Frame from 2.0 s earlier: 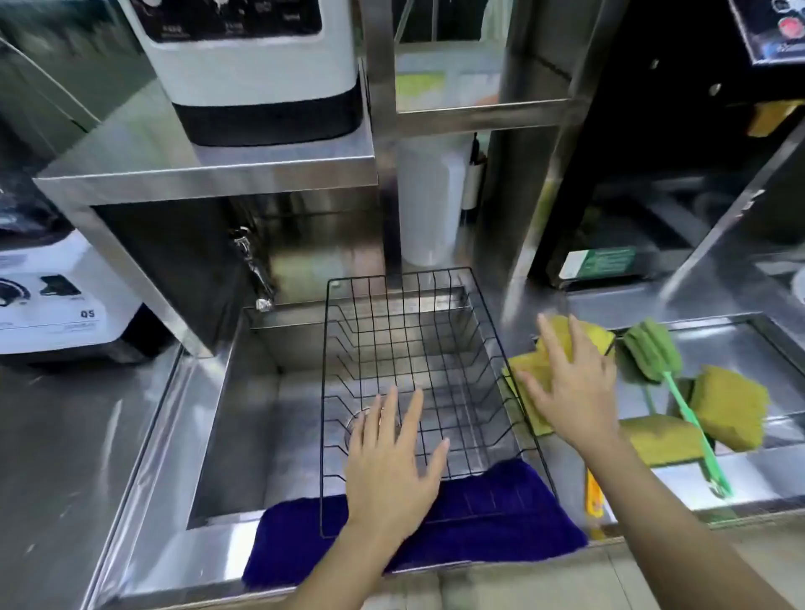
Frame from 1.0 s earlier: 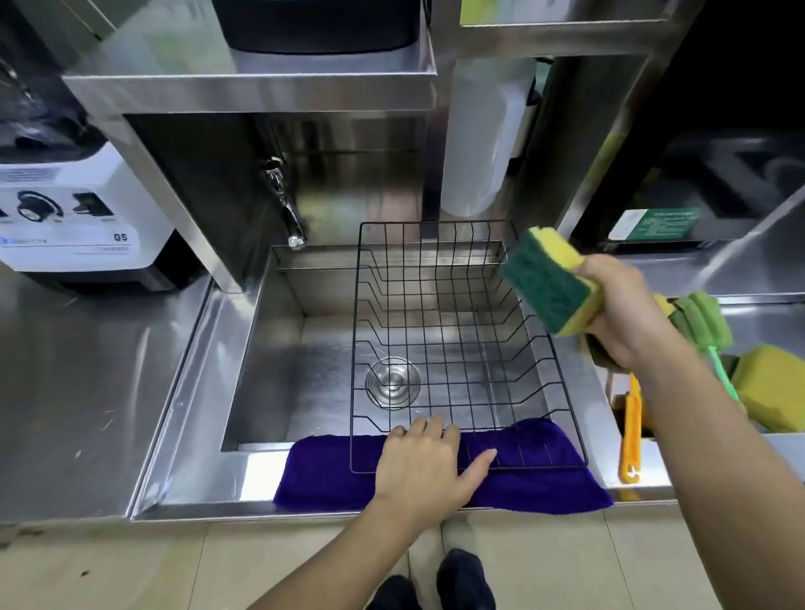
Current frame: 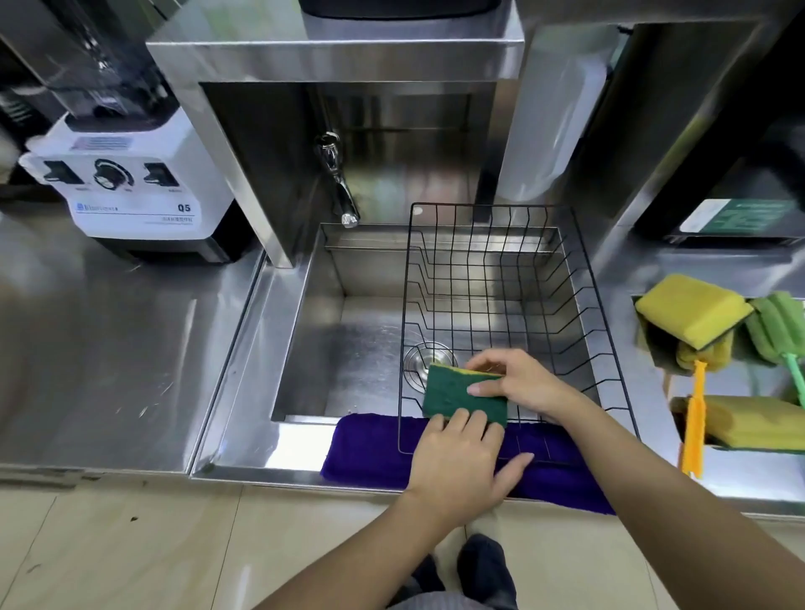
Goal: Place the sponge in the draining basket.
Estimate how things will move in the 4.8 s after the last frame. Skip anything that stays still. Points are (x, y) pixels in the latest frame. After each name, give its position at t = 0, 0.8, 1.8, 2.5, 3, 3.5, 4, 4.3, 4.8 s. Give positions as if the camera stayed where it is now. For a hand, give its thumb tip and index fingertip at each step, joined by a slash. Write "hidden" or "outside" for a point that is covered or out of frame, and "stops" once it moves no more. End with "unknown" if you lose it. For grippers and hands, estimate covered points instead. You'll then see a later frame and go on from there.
yellow and green sponge: (750, 423) (750, 423) (727, 413) (697, 307) (495, 313) (458, 343) stops
left hand: (523, 448)/(484, 443) (546, 461)/(501, 446) (644, 454)/(592, 428) (556, 458)/(526, 431) (516, 442)/(487, 430) (517, 442)/(490, 437) (529, 457)/(503, 435) (610, 493)/(581, 444) (638, 473)/(600, 434)
right hand: (467, 391)/(461, 379) (489, 368)/(493, 349) (724, 443)/(721, 388) (710, 305)/(743, 285) (515, 311)/(530, 308) (482, 345)/(483, 326) (484, 350)/(492, 337) (560, 332)/(552, 328) (690, 330)/(743, 328)

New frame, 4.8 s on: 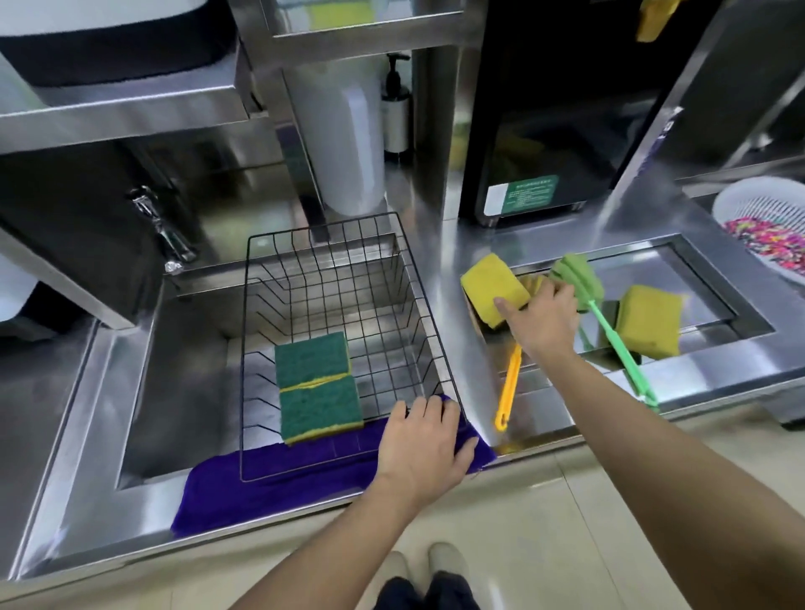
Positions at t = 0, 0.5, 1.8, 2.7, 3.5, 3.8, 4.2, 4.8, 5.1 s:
yellow and dark green sponge: (494, 289) (508, 279) (312, 313) stops
yellow and green sponge: (649, 321) (649, 321) (649, 321) (649, 321) (649, 321) (650, 311) (629, 248) (425, 248) (389, 250)
left hand: (472, 434)/(443, 409) (457, 440)/(428, 419) (359, 432)/(328, 433) (369, 441)/(336, 431) (487, 428)/(444, 412) (484, 428)/(442, 418) (486, 424)/(444, 412) (407, 442)/(368, 432) (397, 437)/(361, 428)
right hand: (499, 298)/(542, 287) (492, 278)/(527, 274) (328, 322)/(335, 292) (341, 315)/(354, 285) (604, 303)/(629, 280) (620, 322)/(659, 323) (581, 269)/(642, 264) (402, 276)/(438, 257) (382, 273)/(410, 250)

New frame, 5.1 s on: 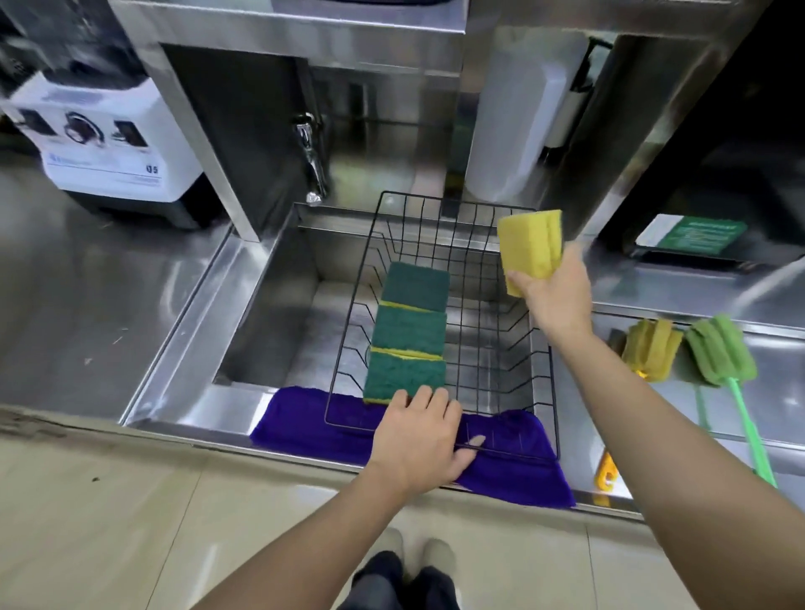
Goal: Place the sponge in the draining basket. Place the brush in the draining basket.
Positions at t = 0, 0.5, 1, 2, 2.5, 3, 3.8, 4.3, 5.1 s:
yellow and green sponge: (530, 249) (448, 249) (447, 234) (424, 251) stops
orange-handled yellow sponge brush: (642, 371) (642, 371) (642, 371) (642, 371) (642, 371) (637, 406) (496, 292) (460, 317) (464, 321)
left hand: (474, 439)/(441, 415) (480, 434)/(443, 421) (478, 431)/(444, 422) (489, 448)/(449, 428) (534, 470)/(489, 436) (538, 469)/(500, 422) (503, 452)/(468, 409) (501, 454)/(468, 413) (578, 468)/(535, 427)
right hand: (512, 270)/(550, 255) (465, 234)/(464, 234) (453, 244)/(470, 238) (443, 261)/(455, 258) (612, 288)/(624, 274) (627, 391)/(656, 394) (490, 290)/(530, 250) (456, 324)/(476, 300) (588, 314)/(577, 315)

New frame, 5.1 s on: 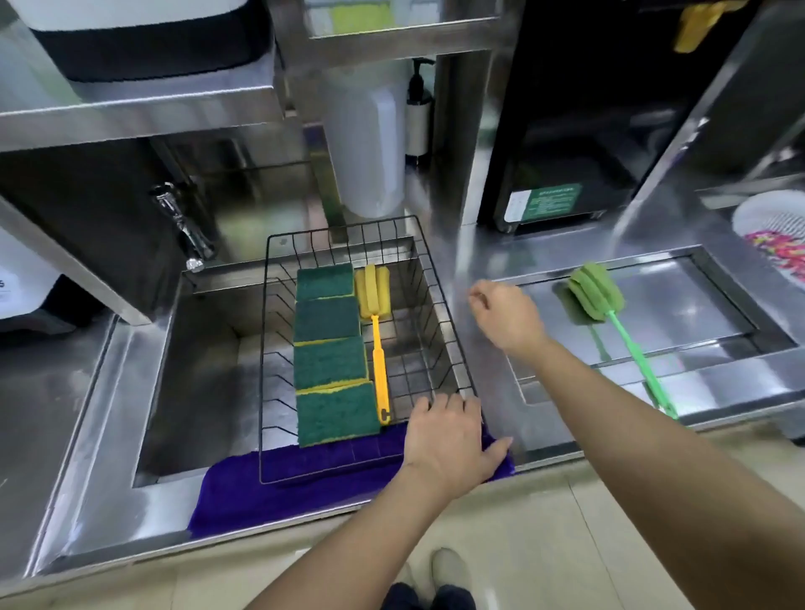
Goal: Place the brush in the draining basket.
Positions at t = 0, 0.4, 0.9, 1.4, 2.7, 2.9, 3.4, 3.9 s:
green sponge brush: (621, 331) (621, 331) (593, 321) (446, 250) (407, 322) (408, 324) (413, 326) (415, 339)
left hand: (506, 434)/(464, 411) (505, 425)/(462, 409) (501, 423)/(463, 407) (464, 437)/(429, 411) (385, 315)/(370, 292) (388, 304)/(364, 251) (386, 316)/(372, 268) (388, 315)/(373, 263)
right hand: (476, 295)/(470, 299) (587, 344)/(618, 304) (601, 350)/(608, 347) (434, 274)/(443, 280) (397, 288)/(398, 258) (390, 307)/(391, 247) (398, 306)/(384, 256) (396, 309)/(383, 260)

